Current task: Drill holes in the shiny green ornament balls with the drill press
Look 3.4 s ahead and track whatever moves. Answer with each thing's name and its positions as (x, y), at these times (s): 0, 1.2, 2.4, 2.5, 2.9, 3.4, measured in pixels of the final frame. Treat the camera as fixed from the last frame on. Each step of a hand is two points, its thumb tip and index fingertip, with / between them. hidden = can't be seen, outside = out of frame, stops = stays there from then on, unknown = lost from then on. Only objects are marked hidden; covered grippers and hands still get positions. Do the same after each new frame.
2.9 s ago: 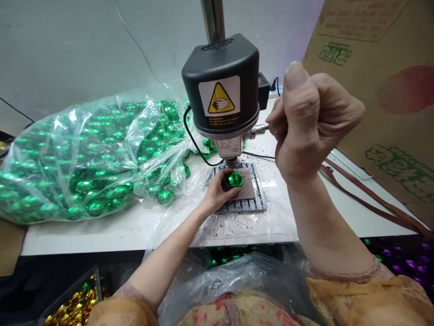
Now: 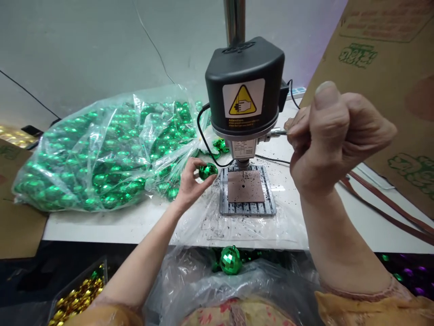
drill press feed lever: (282, 132) (292, 131) (284, 137) (284, 140) (283, 143) (284, 133)
shiny green ornament ball: (207, 172) (238, 179) (245, 181) stops
left hand: (216, 176)/(209, 167) (242, 185)/(235, 170) (251, 187)/(243, 174) stops
right hand: (322, 87)/(295, 134) (321, 100)/(295, 144) (308, 133)/(292, 165) (305, 138)/(290, 168) (304, 155)/(299, 180) (318, 86)/(297, 139)

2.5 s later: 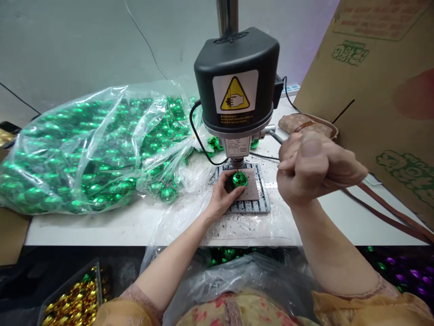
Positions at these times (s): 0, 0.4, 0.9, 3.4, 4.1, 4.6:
drill press feed lever: (277, 138) (277, 141) (278, 131) (266, 138) (270, 139) (273, 138)
clear plastic bag of green balls: (98, 154) (98, 154) (98, 154) (76, 155) (22, 178) (30, 182)
left hand: (245, 186)/(238, 172) (245, 186)/(238, 173) (244, 184)/(235, 173) (122, 173)/(125, 164) (206, 186)/(210, 172) (174, 184)/(180, 185)
right hand: (299, 136)/(284, 168) (298, 154)/(293, 179) (313, 80)/(291, 137) (313, 93)/(301, 140) (319, 81)/(296, 126) (315, 78)/(291, 90)

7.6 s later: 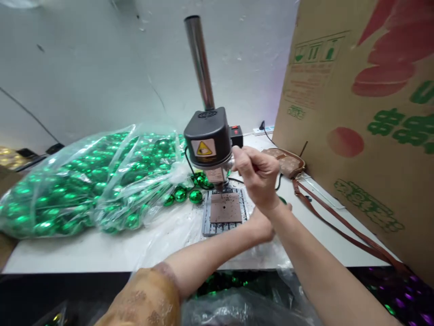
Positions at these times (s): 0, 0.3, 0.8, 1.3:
shiny green ornament ball: (281, 204) (193, 215) (165, 230) (165, 230)
left hand: (277, 222)/(284, 218) (199, 225)/(205, 211) (180, 203)/(185, 200) (190, 198)/(191, 203)

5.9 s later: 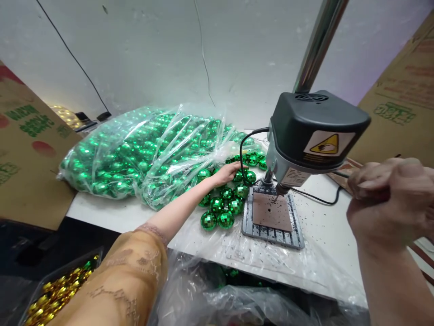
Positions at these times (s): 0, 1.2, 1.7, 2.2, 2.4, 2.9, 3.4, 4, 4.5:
drill press feed lever: hidden (357, 176) (378, 173) (378, 174) (376, 174) (374, 174) (356, 173) (345, 177) (347, 176)
shiny green ornament ball: (226, 219) (254, 220) (255, 201) (261, 200) (264, 200) (268, 203) stops
left hand: (236, 171)/(248, 170) (264, 223)/(254, 209) (264, 200)/(255, 190) (271, 204)/(263, 190) (273, 205)/(265, 190) (278, 211)/(272, 194) stops

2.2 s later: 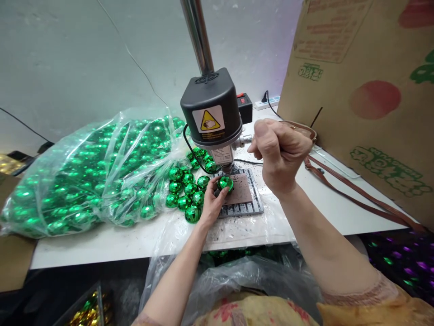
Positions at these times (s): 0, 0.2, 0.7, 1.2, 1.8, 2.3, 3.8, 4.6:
shiny green ornament ball: (225, 185) (227, 184) (232, 186) (234, 186) (235, 186) (235, 185) hidden hidden
shiny green ornament ball: (193, 214) (193, 214) (193, 214) (193, 214) (193, 214) (193, 214) (216, 201) (229, 185)
left hand: (228, 187)/(221, 176) (231, 187)/(223, 175) (238, 190)/(230, 177) (238, 191)/(230, 177) (239, 191)/(231, 177) (239, 190)/(231, 177) (213, 203)/(210, 191) (235, 191)/(225, 176)
right hand: (255, 125)/(254, 156) (256, 125)/(253, 155) (253, 113)/(251, 149) (255, 132)/(251, 159) (259, 154)/(257, 175) (256, 145)/(255, 170) (256, 105)/(250, 138) (252, 102)/(254, 138)

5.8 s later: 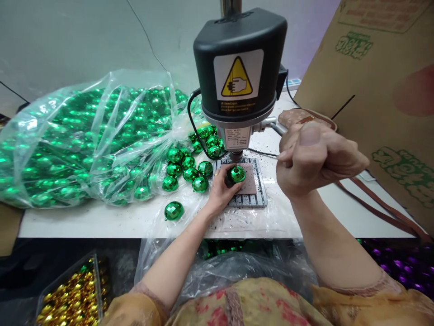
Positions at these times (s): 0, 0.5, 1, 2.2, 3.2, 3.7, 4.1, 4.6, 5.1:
drill press feed lever: (277, 129) (278, 132) (279, 134) (277, 122) (287, 115) (279, 123) (277, 127) (276, 132) (277, 125)
shiny green ornament ball: (174, 211) (174, 211) (174, 211) (199, 200) (240, 174) stops
left hand: (243, 181)/(236, 165) (243, 182)/(236, 165) (243, 181)/(236, 166) (205, 199)/(198, 182) (242, 181)/(233, 166) stops
right hand: (286, 128)/(283, 161) (297, 143)/(299, 172) (292, 142)/(292, 172) (336, 35)/(291, 107) (324, 10)/(294, 90) (313, 94)/(295, 146) (309, 120)/(291, 161) (299, 144)/(296, 170) (301, 121)/(288, 160)

